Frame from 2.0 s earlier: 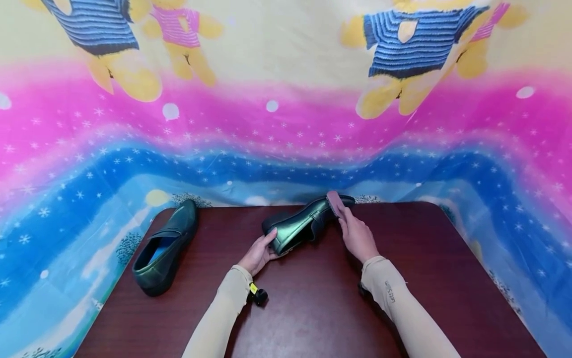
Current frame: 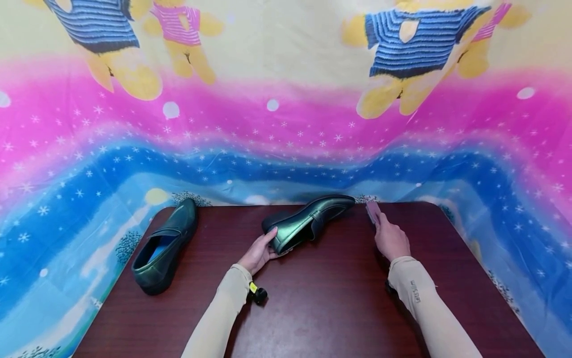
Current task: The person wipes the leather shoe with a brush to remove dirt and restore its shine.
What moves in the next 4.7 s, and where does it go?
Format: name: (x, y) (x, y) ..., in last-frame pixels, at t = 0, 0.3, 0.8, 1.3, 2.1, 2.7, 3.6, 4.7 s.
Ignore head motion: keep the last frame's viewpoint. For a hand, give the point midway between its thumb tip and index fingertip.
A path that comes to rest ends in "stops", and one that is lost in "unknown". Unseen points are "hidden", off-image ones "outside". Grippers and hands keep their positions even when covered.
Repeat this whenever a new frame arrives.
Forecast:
dark green leather loafer: (307, 223) (306, 223) (309, 225) (308, 224) (303, 220) (303, 219) (237, 237) (202, 245)
pink shoe brush: (375, 217) (383, 223) (387, 229) (388, 228) (391, 236) stops
right hand: (381, 219) (390, 226) (393, 231) (387, 227) (319, 218) (316, 214) (250, 238) (216, 256)

